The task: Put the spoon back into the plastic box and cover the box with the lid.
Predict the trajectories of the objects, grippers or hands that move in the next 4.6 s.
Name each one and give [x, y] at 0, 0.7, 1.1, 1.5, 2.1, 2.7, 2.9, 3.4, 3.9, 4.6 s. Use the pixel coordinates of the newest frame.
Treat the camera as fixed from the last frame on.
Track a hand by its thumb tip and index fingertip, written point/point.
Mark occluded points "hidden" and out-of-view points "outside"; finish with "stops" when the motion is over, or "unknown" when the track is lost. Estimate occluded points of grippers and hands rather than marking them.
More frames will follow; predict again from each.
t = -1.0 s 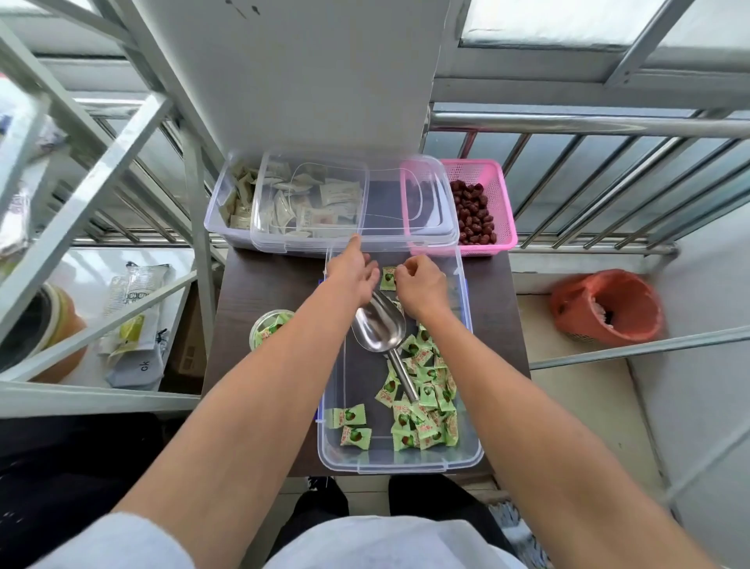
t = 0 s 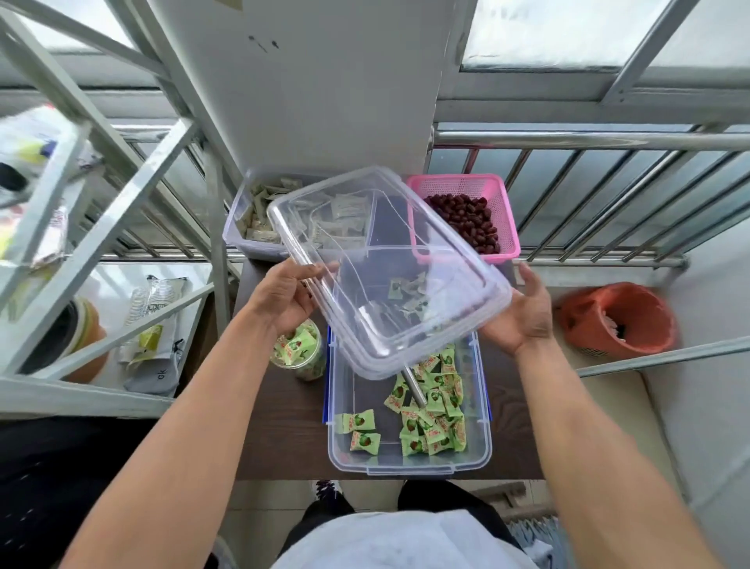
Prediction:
clear plastic box lid: [387, 270] [410, 345] [408, 349] [409, 351] stops
left hand: [327, 271]/[333, 263] [353, 326]/[324, 299] [349, 334]/[330, 313] [348, 336]/[325, 313] [350, 339]/[328, 314] [347, 345]/[326, 321] [348, 344]/[327, 321] [347, 338]/[317, 328] [352, 331]/[323, 351] [348, 339]/[317, 336]
right hand: [513, 265]/[468, 265] [464, 325]/[466, 343] [464, 334]/[472, 344] [466, 340]/[469, 357] [469, 341]/[483, 344] [464, 345]/[465, 354] [466, 348]/[471, 354] [458, 348]/[469, 359] [459, 347]/[484, 343] [461, 347]/[483, 334]

